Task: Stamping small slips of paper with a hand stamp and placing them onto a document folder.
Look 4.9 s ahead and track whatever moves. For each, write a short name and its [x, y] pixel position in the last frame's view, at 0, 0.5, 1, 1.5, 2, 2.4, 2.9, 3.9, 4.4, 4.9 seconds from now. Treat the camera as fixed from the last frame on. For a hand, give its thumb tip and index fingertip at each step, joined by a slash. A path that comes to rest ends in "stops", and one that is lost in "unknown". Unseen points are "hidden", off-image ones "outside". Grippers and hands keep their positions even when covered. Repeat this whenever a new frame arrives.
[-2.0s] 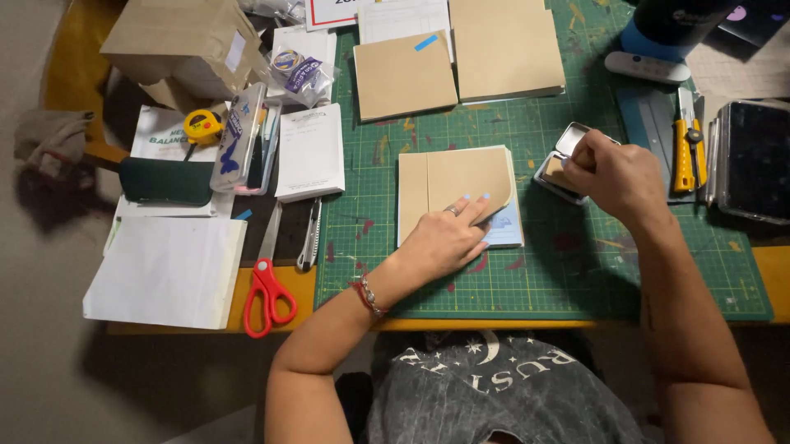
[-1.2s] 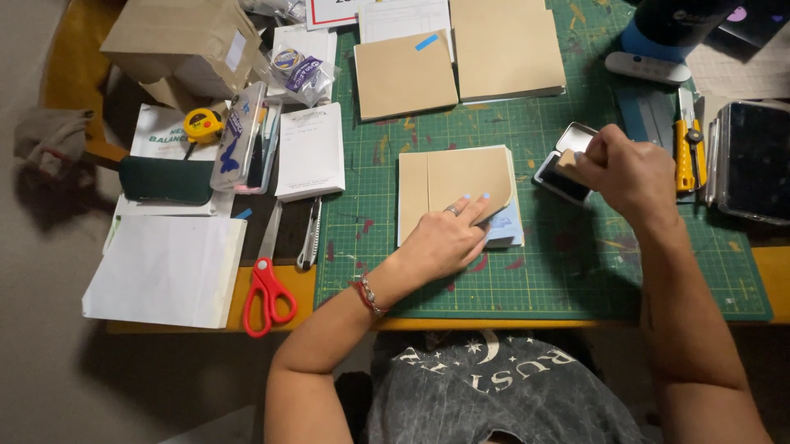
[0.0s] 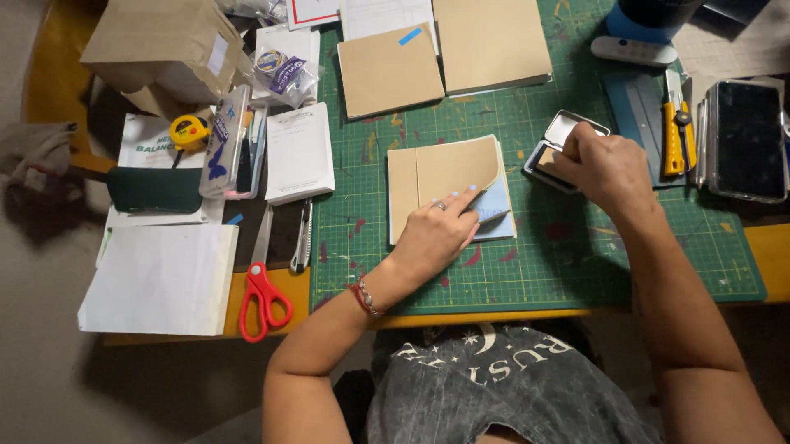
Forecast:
left hand: [477, 223]/[464, 226] [479, 238]/[481, 219] [479, 235]/[484, 216] stops
right hand: [557, 156]/[579, 158] [556, 156]/[576, 157] [556, 155]/[576, 157] [554, 157]/[579, 159] [543, 148]/[570, 161] [500, 216]/[503, 212] [493, 218]/[508, 216] [493, 223]/[519, 217] stops

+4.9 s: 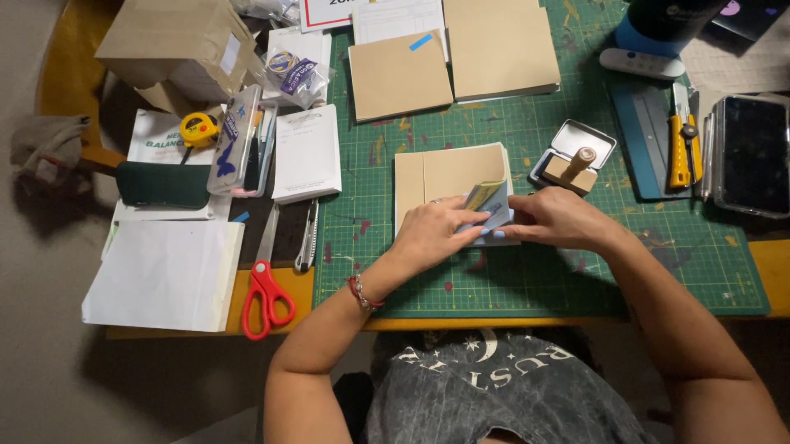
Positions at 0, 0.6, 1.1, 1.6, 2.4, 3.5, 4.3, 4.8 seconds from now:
right hand: [498, 232]/[522, 227] [497, 233]/[524, 226] [495, 232]/[523, 228] [497, 232]/[523, 226] [497, 231]/[524, 226] [496, 230]/[523, 227] [512, 207]/[523, 217] [492, 225]/[505, 224]

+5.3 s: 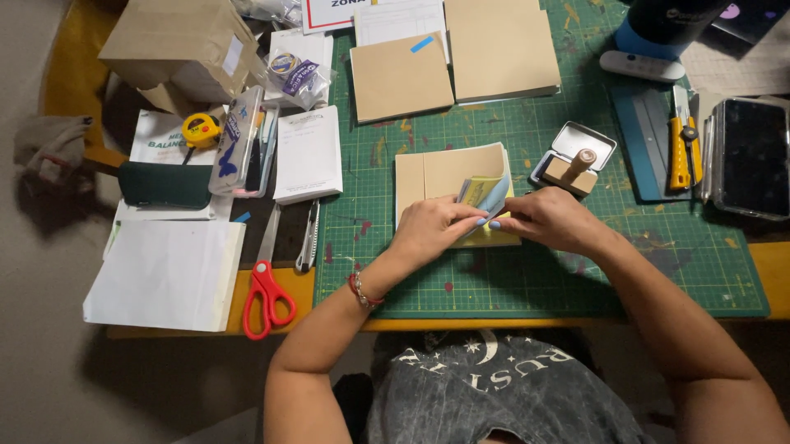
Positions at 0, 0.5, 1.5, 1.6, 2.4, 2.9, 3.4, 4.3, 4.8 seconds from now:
wooden hand stamp: [573, 170] [573, 170] [573, 170] [573, 170] [573, 170] [561, 171] [561, 174] [567, 176] [546, 177]
left hand: [481, 220]/[486, 215] [481, 225]/[487, 218] [480, 223]/[482, 219] [481, 223]/[478, 221] [479, 228]/[480, 214] [474, 223]/[489, 199] [461, 213]/[504, 192] [465, 230]/[492, 201] [461, 225]/[486, 194]
right hand: [494, 223]/[497, 221] [495, 224]/[497, 224] [500, 226]/[509, 232] [501, 224]/[519, 236] [513, 203]/[513, 211] [557, 168]/[569, 150] [563, 168]/[580, 163] [574, 167]/[586, 168] [542, 177]/[589, 188]

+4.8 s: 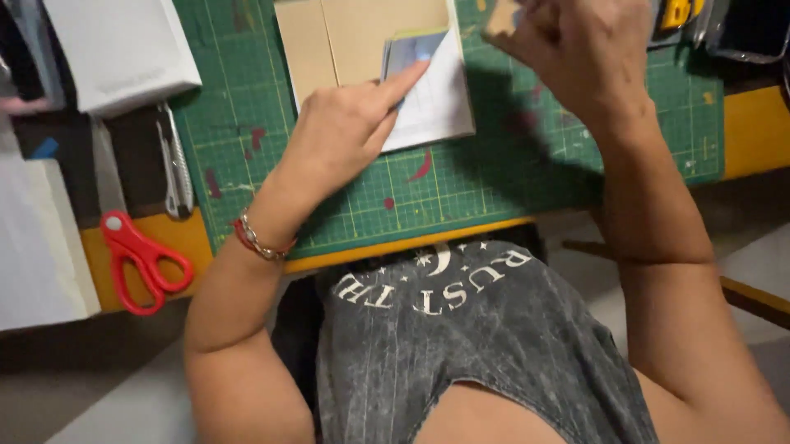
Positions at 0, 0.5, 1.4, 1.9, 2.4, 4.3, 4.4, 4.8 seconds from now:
wooden hand stamp: [506, 21] [425, 103] [478, 62] [499, 58] [515, 55] [506, 48] stops
left hand: [394, 110]/[425, 60] [392, 97]/[417, 51] [395, 121]/[424, 82] [424, 144]/[414, 136] [433, 133]/[413, 139] [441, 126]/[430, 131] [438, 116]/[433, 117] [436, 111]/[425, 117]
right hand: [499, 20]/[564, 35] [425, 95]/[447, 90] [477, 77]/[519, 85] unknown

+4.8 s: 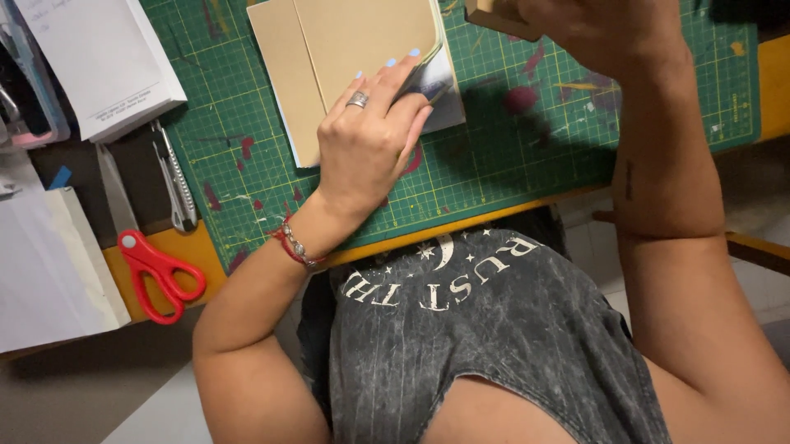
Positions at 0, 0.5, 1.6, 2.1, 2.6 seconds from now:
wooden hand stamp: [499, 22] [492, 27] hidden outside [460, 58]
left hand: [426, 103]/[416, 110] [430, 108]/[408, 109] [373, 102]/[414, 43] [384, 96]/[409, 44] [372, 89]/[390, 39]

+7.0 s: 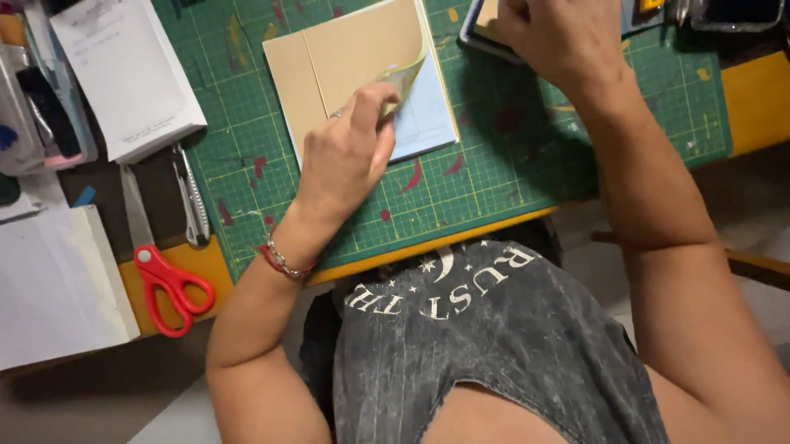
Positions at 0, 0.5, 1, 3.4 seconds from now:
wooden hand stamp: hidden hidden [473, 33] [532, 42]
left hand: [386, 123]/[387, 100] [378, 124]/[395, 79] [357, 112]/[382, 70] [426, 134]/[405, 149]

